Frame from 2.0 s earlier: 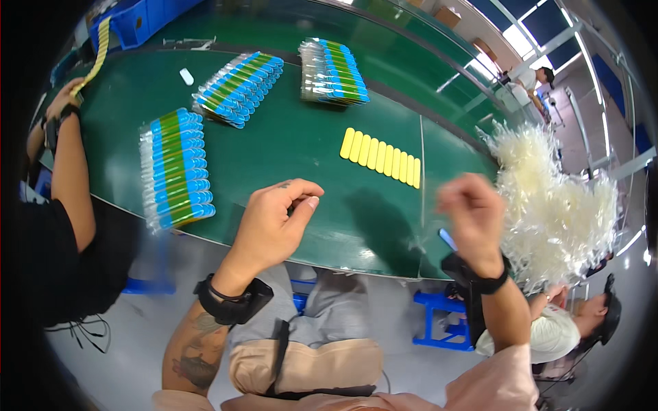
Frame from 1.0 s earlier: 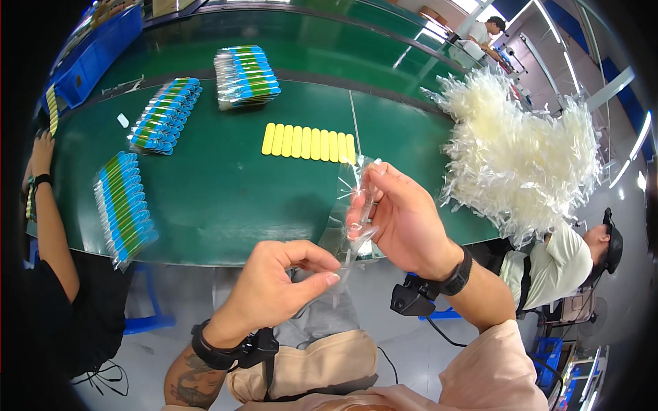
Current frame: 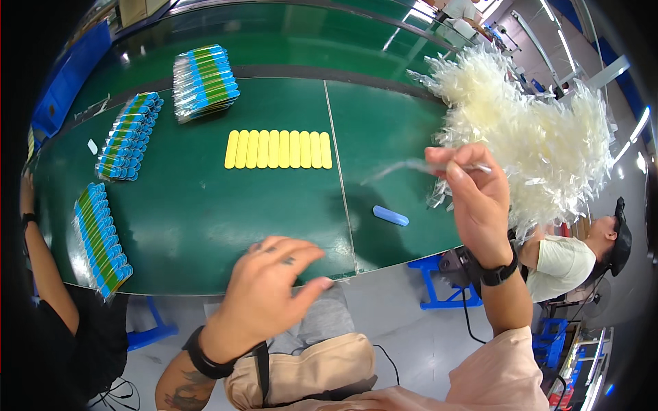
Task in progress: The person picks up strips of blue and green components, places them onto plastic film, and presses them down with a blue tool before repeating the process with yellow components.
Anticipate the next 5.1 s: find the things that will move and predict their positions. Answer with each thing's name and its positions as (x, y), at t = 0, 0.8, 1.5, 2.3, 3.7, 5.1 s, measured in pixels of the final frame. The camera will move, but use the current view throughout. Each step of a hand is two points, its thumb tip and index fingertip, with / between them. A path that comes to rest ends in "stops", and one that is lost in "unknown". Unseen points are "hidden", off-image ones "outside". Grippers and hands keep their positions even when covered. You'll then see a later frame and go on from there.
clear plastic film sleeve: (416, 165) (370, 187) (330, 279) (223, 302) (230, 318) (231, 317)
flat blue oblong tool: (391, 216) (391, 216) (391, 216) (364, 211) (365, 214) (365, 223)
left hand: (322, 286)/(318, 253) (358, 273)/(345, 223) (309, 292)/(336, 287) (228, 336)/(231, 325) (241, 333)/(243, 327) (242, 347)/(242, 340)
right hand: (450, 168)/(454, 159) (382, 221)/(387, 214) (350, 345)/(348, 338) (363, 216)/(371, 206) (353, 218)/(359, 214) (354, 229)/(366, 226)

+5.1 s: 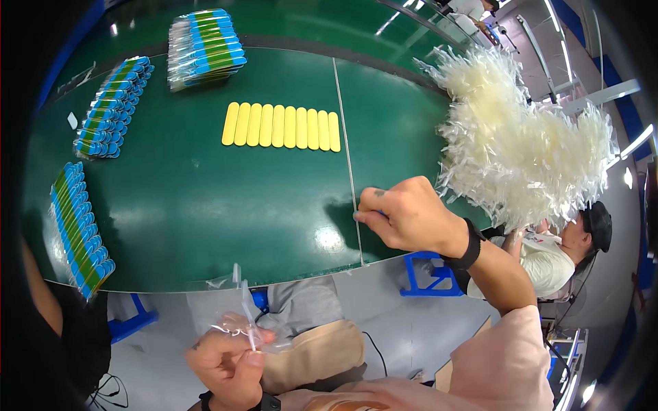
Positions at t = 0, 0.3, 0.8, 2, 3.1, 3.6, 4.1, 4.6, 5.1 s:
clear plastic film sleeve: (231, 315) (232, 317) (236, 321) (237, 337) (237, 336) (276, 320) (381, 285) (373, 231) (367, 228)
flat blue oblong tool: (374, 213) (379, 218) (379, 231) (380, 259) (367, 264) (417, 207) stops
left hand: (246, 349)/(245, 340) (248, 349)/(247, 340) (250, 353)/(247, 344) (252, 361)/(245, 349) (254, 364)/(247, 351) (296, 348)/(290, 336) (374, 315)/(373, 304) (375, 284)/(383, 283) (372, 276)/(380, 273)
right hand: (363, 219)/(375, 216) (365, 218)/(378, 215) (366, 235)/(379, 232) (369, 258)/(379, 259) (374, 266)/(385, 273) (410, 213)/(417, 190) (385, 260)/(382, 259) (365, 199)/(367, 192) (361, 196)/(362, 182)

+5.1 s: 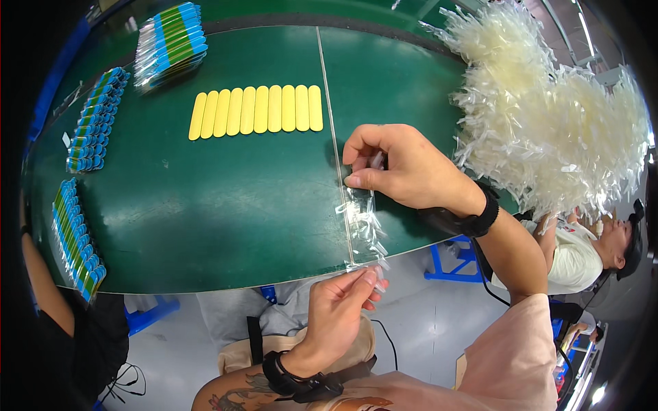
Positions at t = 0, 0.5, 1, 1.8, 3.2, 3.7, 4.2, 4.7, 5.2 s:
clear plastic film sleeve: (363, 220) (361, 218) (360, 217) (359, 216) (360, 216) (362, 206) (363, 203) stops
flat blue oblong tool: (421, 191) (421, 191) (421, 191) (421, 191) (421, 191) (421, 191) (376, 236) (367, 259) (354, 233)
left hand: (370, 275)/(382, 270) (368, 272)/(381, 269) (368, 272)/(381, 268) (368, 270)/(381, 267) (368, 273)/(376, 264) (365, 267)/(379, 258) (360, 264)/(378, 258) (365, 267)/(379, 267) (360, 265)/(378, 270)
right hand: (352, 182)/(352, 165) (351, 180)/(354, 162) (351, 178)/(354, 162) (350, 176)/(354, 160) (343, 205)/(335, 132) (411, 176)/(416, 152) (378, 235)/(393, 229) (377, 259)/(393, 252) (374, 247)/(375, 237)

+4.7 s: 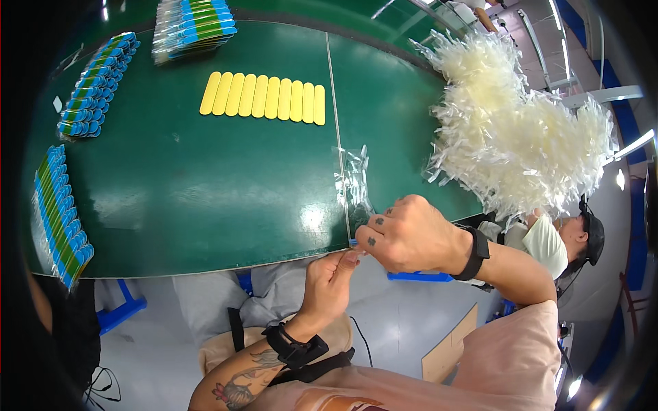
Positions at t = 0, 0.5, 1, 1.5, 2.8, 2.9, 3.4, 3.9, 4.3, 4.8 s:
flat blue oblong tool: (360, 242) (349, 218) (354, 242) (344, 217) (343, 200) (342, 199) (358, 221) (360, 218) (361, 214) (356, 194)
right hand: (367, 242)/(383, 235) (366, 231)/(367, 222) (363, 245)/(378, 238) (353, 223)/(373, 220) (353, 215)/(372, 211) (346, 203)/(366, 200) (356, 222)/(379, 215) (351, 207)/(371, 203) (369, 230)/(373, 211) (361, 216)/(356, 191)

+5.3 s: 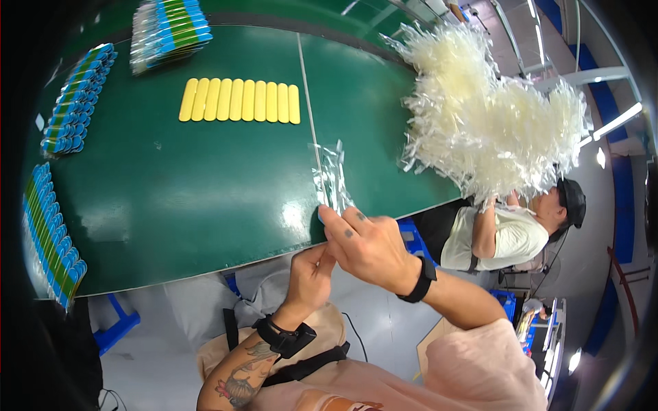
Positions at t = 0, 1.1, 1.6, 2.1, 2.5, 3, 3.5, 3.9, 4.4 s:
clear plastic film sleeve: (333, 187) (334, 171) (338, 203) (335, 160) (336, 155) (337, 204) (338, 159) (343, 199) (333, 156)
flat blue oblong tool: (325, 214) (326, 183) hidden hidden hidden hidden hidden hidden hidden
left hand: (337, 245)/(341, 246) (338, 243)/(348, 242) (333, 241)/(346, 239) (336, 242)/(348, 237) (337, 243)/(349, 238) (335, 245)/(345, 240) (338, 242)/(347, 238) (340, 242)/(350, 236) (333, 242)/(344, 238)
right hand: (333, 224)/(325, 199) (331, 190)/(328, 173) (326, 161)/(330, 154) (329, 177)/(333, 169) (329, 176)/(326, 161) (326, 170)/(320, 154) (336, 181)/(331, 167) (337, 165)/(332, 151) (335, 185)/(329, 172)

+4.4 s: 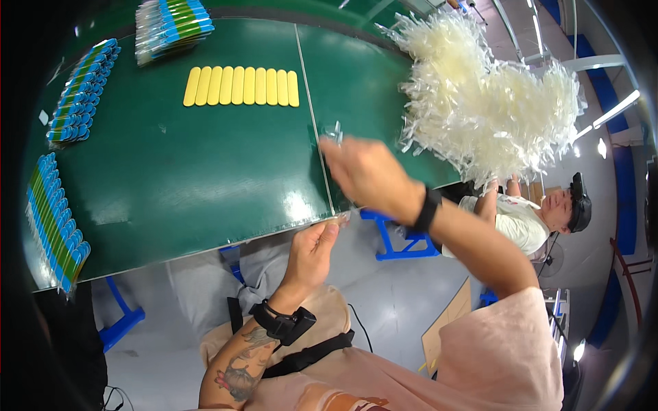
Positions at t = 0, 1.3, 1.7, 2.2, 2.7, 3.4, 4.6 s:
clear plastic film sleeve: (333, 140) (337, 164) (339, 172) (339, 169) (342, 167) (340, 171) (342, 182)
flat blue oblong tool: hidden hidden hidden (348, 235) (343, 202) (341, 215) (336, 149)
right hand: (335, 166)/(330, 154) (336, 215)/(326, 187) (337, 228)/(329, 203) (352, 253)/(345, 228) (346, 216)/(345, 203) (347, 226)/(346, 214) (339, 155)/(345, 155)

